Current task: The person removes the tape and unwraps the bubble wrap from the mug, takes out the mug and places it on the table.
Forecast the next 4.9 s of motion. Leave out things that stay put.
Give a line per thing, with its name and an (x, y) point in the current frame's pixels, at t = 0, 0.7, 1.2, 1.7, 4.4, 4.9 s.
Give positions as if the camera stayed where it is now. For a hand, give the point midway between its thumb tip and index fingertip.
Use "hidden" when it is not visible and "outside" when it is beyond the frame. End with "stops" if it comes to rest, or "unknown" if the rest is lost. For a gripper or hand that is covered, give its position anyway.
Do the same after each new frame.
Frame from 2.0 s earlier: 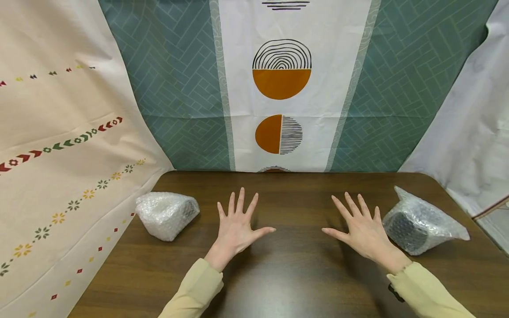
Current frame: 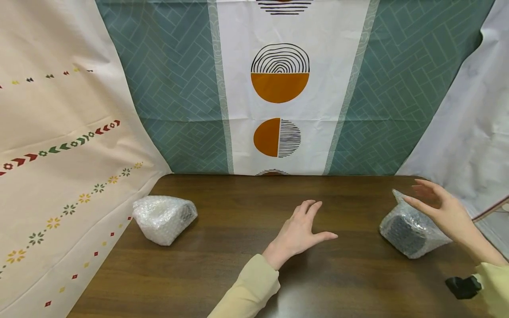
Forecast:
left hand: (326, 219) (351, 224) (357, 225) (364, 221) (394, 229) (387, 228)
right hand: (410, 189) (436, 194) (449, 206) (457, 213) unknown

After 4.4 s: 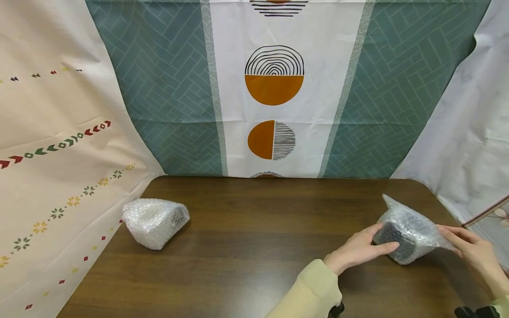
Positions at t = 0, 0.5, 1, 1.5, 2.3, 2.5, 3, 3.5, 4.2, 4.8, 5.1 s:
dark mug wrapped in bubble wrap: (409, 233) (402, 234) (391, 233) (380, 233) (368, 232) (364, 231) (354, 229) (341, 226) (324, 222) (311, 221) (307, 219)
left hand: (388, 234) (380, 233) (369, 232) (358, 230) (345, 229) (342, 229) (331, 226) (318, 223) (301, 220) (287, 218) (283, 215)

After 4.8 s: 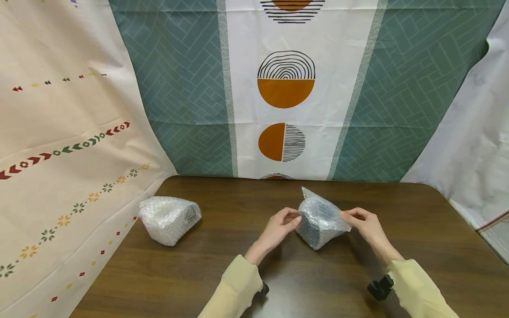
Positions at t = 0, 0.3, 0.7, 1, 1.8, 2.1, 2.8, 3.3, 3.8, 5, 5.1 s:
dark mug wrapped in bubble wrap: (321, 221) (317, 220) (317, 220) (316, 220) (302, 216) (300, 214) stops
left hand: (297, 217) (293, 215) (295, 211) (297, 210) (284, 206) (282, 205) (281, 203) (281, 204) (281, 204) (278, 207) (277, 207)
right hand: (340, 215) (338, 214) (344, 215) (339, 217) (323, 213) (320, 210) (318, 208) (321, 203) (308, 200) (300, 204) (300, 204)

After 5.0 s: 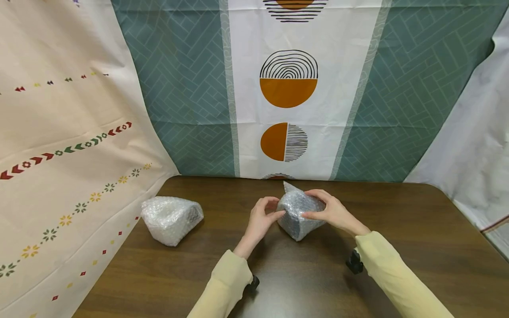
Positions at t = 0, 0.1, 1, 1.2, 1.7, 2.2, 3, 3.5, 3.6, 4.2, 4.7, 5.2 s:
left hand: (280, 207) (280, 208) (286, 224) (287, 224) (287, 226) (287, 226) (289, 226) (282, 227) (282, 228) (287, 229) (286, 229) (287, 224)

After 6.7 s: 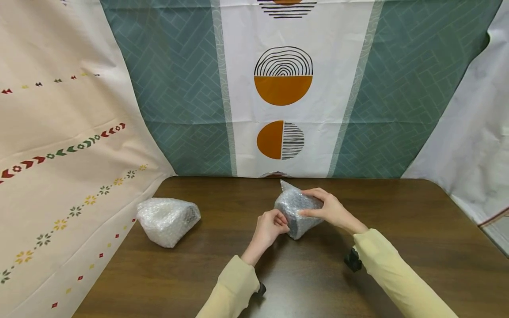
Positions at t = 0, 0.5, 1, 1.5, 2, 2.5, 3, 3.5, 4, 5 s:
left hand: (285, 227) (285, 227) (287, 226) (286, 228) (286, 230) (285, 231) (282, 234) (279, 233) (277, 225) (275, 203)

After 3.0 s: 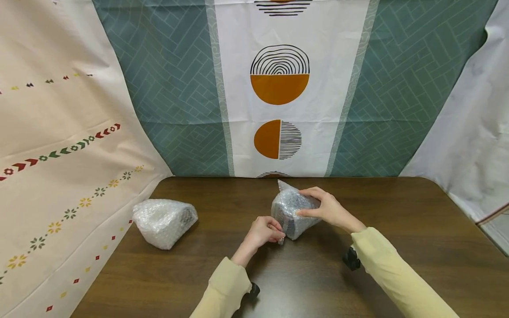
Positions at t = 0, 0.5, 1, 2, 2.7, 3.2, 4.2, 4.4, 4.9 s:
left hand: (280, 234) (277, 234) (275, 226) (272, 204) (266, 200) (259, 206) (270, 203) (272, 201) (275, 200)

